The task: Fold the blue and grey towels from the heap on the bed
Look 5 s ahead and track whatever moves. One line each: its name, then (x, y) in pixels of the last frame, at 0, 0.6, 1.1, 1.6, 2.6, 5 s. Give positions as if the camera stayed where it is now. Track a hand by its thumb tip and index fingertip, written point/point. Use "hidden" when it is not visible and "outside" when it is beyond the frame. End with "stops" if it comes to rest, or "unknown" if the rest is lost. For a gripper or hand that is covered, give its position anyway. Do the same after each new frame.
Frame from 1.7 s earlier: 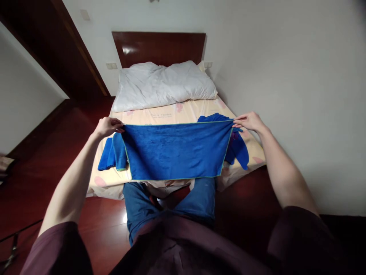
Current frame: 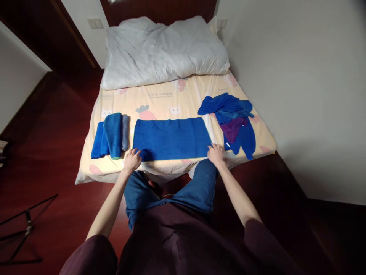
left hand: (140, 157)/(142, 151) (164, 150)/(164, 141) (147, 148)/(143, 140) (143, 147)/(136, 142) (170, 134)/(170, 128) (141, 116)/(140, 118)
right hand: (208, 151)/(206, 148) (165, 147)/(163, 140) (194, 141)/(197, 135) (204, 142)/(207, 137) (170, 133)/(171, 127) (202, 116)/(204, 118)

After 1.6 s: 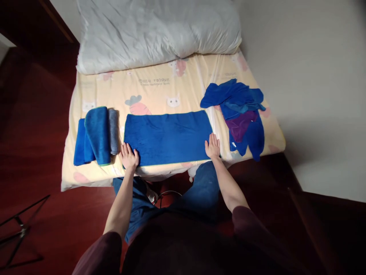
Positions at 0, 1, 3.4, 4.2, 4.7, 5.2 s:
left hand: (136, 151)/(128, 144) (167, 133)/(168, 125) (132, 110)/(131, 113) (150, 120)/(146, 113) (146, 117)/(139, 110) (167, 133)/(165, 125)
right hand: (207, 142)/(210, 135) (168, 132)/(168, 124) (205, 109)/(207, 111) (190, 118)/(193, 112) (199, 115)/(203, 109) (177, 130)/(179, 123)

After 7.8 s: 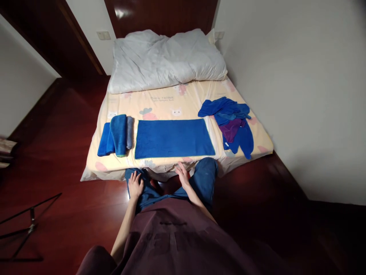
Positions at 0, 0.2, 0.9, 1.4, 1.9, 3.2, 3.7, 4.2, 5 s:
blue towel with green trim: (174, 138) (174, 138) (174, 138) (175, 137) (174, 137) (173, 135) (169, 134) (166, 121) (169, 121)
left hand: (141, 179)/(142, 173) (141, 179)/(141, 174) (143, 167)/(146, 166) (171, 122)/(173, 122) (175, 121)/(175, 120) (171, 110)/(172, 110) (158, 100)/(159, 101) (134, 101)/(131, 100) (139, 106)/(137, 104)
right hand: (176, 168)/(177, 161) (172, 165)/(174, 157) (173, 159)/(175, 155) (176, 156)/(175, 157) (176, 157)/(174, 158) (177, 158)/(177, 158) (197, 142)/(198, 142) (203, 107)/(205, 104) (197, 104)/(201, 102)

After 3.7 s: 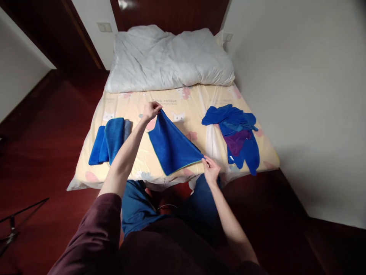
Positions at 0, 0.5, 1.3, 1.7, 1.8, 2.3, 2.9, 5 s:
blue towel with green trim: (172, 146) (170, 134) (172, 133) (173, 104) (172, 106) (169, 141) (170, 150) (170, 150)
left hand: (161, 107)/(161, 108) (133, 111)/(129, 109) (139, 115)/(136, 112) (138, 94)/(135, 91) (137, 103)/(135, 100) (145, 161)/(144, 158) (143, 169)/(142, 169) (148, 133)/(147, 133)
right hand: (203, 159)/(203, 157) (214, 121)/(215, 117) (206, 116)/(210, 113) (207, 98)/(208, 95) (207, 107)/(208, 105) (192, 159)/(193, 160) (195, 169)/(197, 167) (187, 134)/(189, 134)

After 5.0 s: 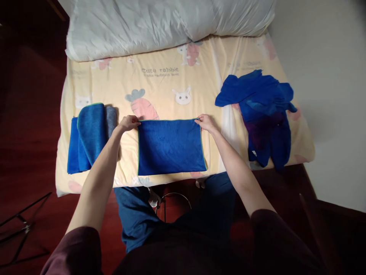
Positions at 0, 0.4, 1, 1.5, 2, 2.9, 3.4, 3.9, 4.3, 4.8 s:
blue towel with green trim: (171, 146) (170, 141) (171, 140) (171, 140) (172, 141) (171, 146) (170, 152) (170, 152) (171, 156) (172, 156)
left hand: (140, 124)/(139, 124) (139, 116)/(138, 114) (154, 125)/(148, 116) (161, 144)/(158, 133) (167, 157)/(166, 145) (139, 167)/(137, 164) unknown
right hand: (193, 122)/(196, 121) (197, 115)/(199, 112) (186, 122)/(190, 113) (180, 142)/(183, 131) (171, 156)/(172, 144) (203, 160)/(204, 162) (203, 168)/(206, 167) (204, 172)/(199, 166) (205, 173)/(199, 170) (207, 173)/(200, 168)

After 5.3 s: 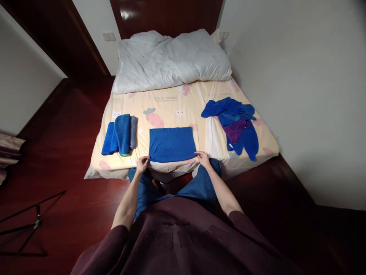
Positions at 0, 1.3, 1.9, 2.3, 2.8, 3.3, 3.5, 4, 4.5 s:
left hand: (149, 159)/(150, 158) (149, 153)/(148, 152) (154, 159)/(157, 151) (152, 157)/(155, 151) (147, 164)/(153, 157) (147, 154)/(147, 155) (147, 153)/(147, 155) (153, 161)/(156, 154) (151, 158)/(156, 151)
right hand: (198, 156)/(194, 153) (197, 150)/(196, 152) (192, 158)/(186, 151) (193, 155)/(188, 150) (196, 160)/(190, 156) (195, 152)/(196, 154) (195, 150)/(196, 153) (193, 158)/(189, 152) (193, 155)/(189, 149)

